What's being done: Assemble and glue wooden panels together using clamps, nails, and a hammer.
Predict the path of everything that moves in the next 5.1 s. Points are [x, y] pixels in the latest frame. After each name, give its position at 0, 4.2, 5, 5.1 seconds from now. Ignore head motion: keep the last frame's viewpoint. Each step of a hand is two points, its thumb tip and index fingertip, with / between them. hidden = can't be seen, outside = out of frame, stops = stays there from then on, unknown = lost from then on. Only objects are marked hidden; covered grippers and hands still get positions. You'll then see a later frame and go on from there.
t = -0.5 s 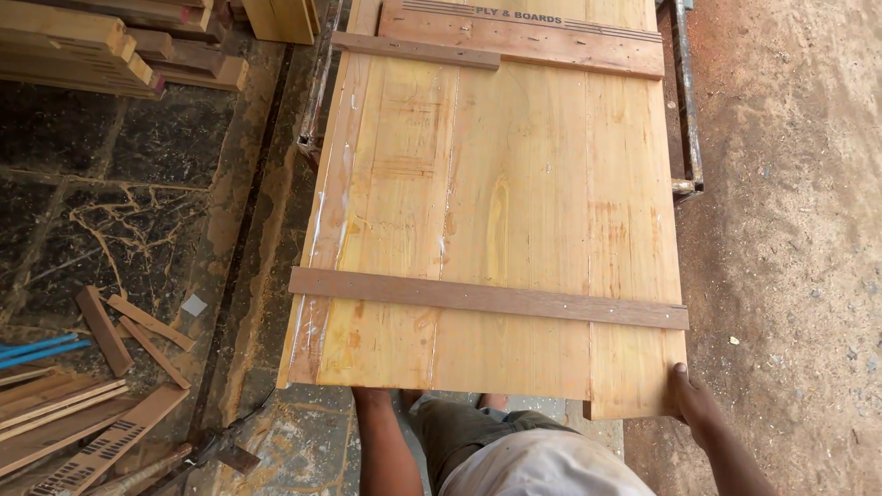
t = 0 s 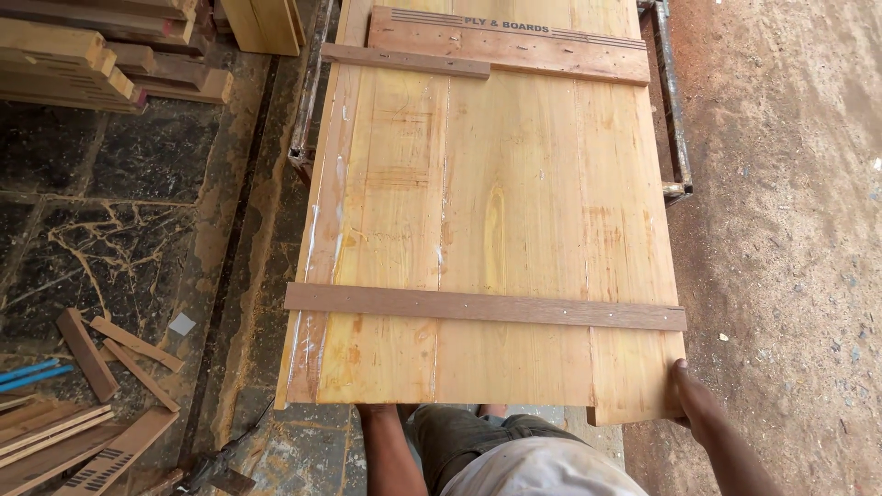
glued wooden plank panel: [485, 207] [208, 172] [481, 225] [499, 225]
right hand: [683, 363]/[673, 385] [485, 370]/[482, 369] [666, 405]/[677, 413] [674, 401]/[686, 409]

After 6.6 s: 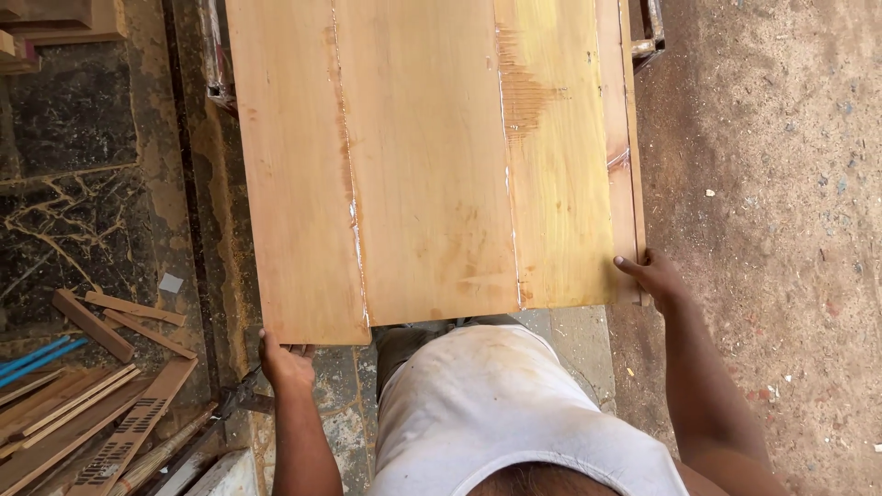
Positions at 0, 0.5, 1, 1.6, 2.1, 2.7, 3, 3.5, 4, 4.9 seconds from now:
glued wooden plank panel: [434, 152] [427, 143] [424, 131] [422, 137] [411, 196] [399, 224] [408, 215] [419, 244] [417, 230] [419, 195]
left hand: [259, 328]/[272, 320] [233, 322]/[231, 320] [229, 318]/[226, 316] [231, 326]/[226, 324] [218, 333]/[219, 333] [285, 339]/[300, 331] [400, 350]/[407, 345] [475, 325]/[477, 323] stops
right hand: [618, 258]/[633, 257] [607, 260]/[617, 257] [605, 252]/[614, 255] [599, 259]/[603, 265] [537, 228]/[566, 192] [468, 273]/[483, 232] [489, 362]/[491, 331] [594, 419]/[594, 403] [612, 432]/[612, 413] [608, 414]/[608, 396]

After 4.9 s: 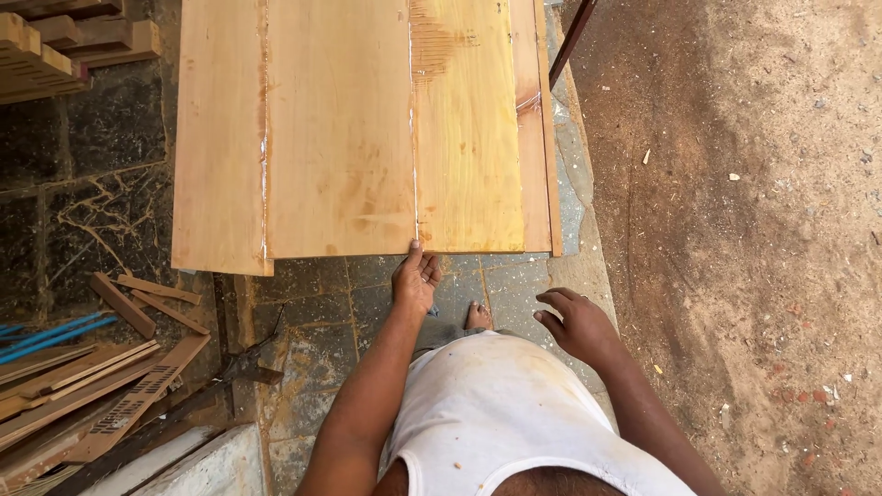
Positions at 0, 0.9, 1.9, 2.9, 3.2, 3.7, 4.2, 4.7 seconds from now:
glued wooden plank panel: [361, 124] [332, 127] stops
left hand: [416, 242]/[424, 248] [396, 306]/[390, 306] [247, 443]/[243, 451] [299, 473]/[313, 483] [315, 471]/[333, 478] [285, 486]/[295, 495] [287, 470]/[289, 479] [310, 413]/[305, 418]
right hand: [536, 314]/[541, 301] [503, 304]/[507, 290] [235, 378]/[231, 361] [140, 382]/[140, 373] [167, 392]/[165, 387] [199, 366]/[196, 356] [239, 355]/[233, 338] [327, 363]/[325, 342]

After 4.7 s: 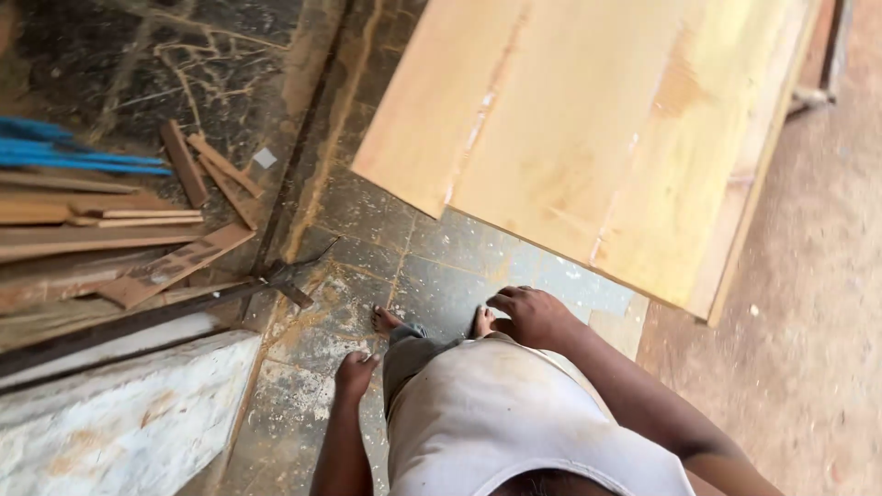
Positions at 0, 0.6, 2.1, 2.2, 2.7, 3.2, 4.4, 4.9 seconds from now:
glued wooden plank panel: [586, 124] [586, 124] [586, 124] [590, 104] [595, 109] [612, 127] [610, 83] [569, 62]
left hand: [381, 356]/[367, 358] [421, 304]/[407, 299] [341, 146]/[347, 169] [366, 151]/[359, 166] [423, 198]/[397, 195] [452, 219]/[440, 222] [400, 157]/[383, 173] [364, 129]/[340, 149]
right hand: [494, 327]/[491, 305] [585, 339]/[593, 318] [575, 308]/[590, 310] [631, 311]/[636, 319] [704, 301]/[684, 307] [704, 286]/[688, 283] [700, 272]/[680, 267] [627, 259]/[608, 258]

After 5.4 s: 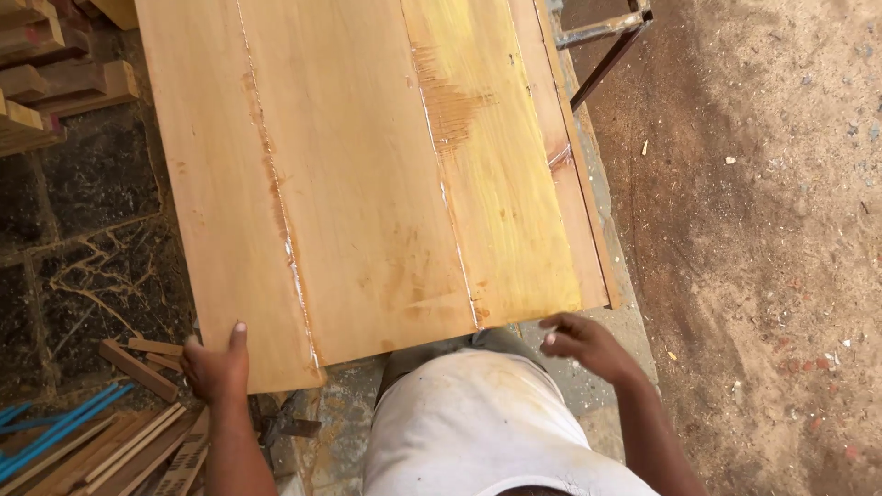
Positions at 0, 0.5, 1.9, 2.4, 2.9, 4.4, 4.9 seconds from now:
glued wooden plank panel: [372, 165] [385, 215] [373, 180] [381, 164] [409, 126] outside outside
long dark metal bar clamp: [276, 434] [276, 434] [276, 434] [276, 434] [276, 434] outside outside
left hand: [248, 325]/[200, 335] [491, 276]/[440, 217] [496, 274]/[447, 214] [497, 281]/[446, 218] [429, 373]/[387, 348] outside unknown
right hand: [556, 320]/[549, 317] [573, 223]/[596, 206] [564, 231]/[589, 211] [567, 231]/[591, 215] [558, 218]/[600, 178] outside outside

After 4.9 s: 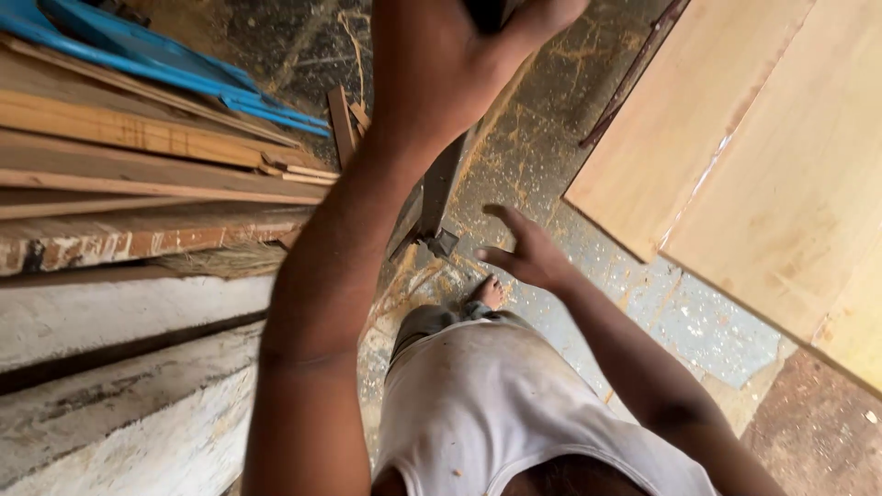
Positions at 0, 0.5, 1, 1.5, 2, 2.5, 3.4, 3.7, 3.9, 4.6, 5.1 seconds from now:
long dark metal bar clamp: [464, 105] outside outside outside outside outside outside outside outside outside outside
right hand: [477, 254]/[487, 208] outside outside outside outside outside outside outside outside outside outside

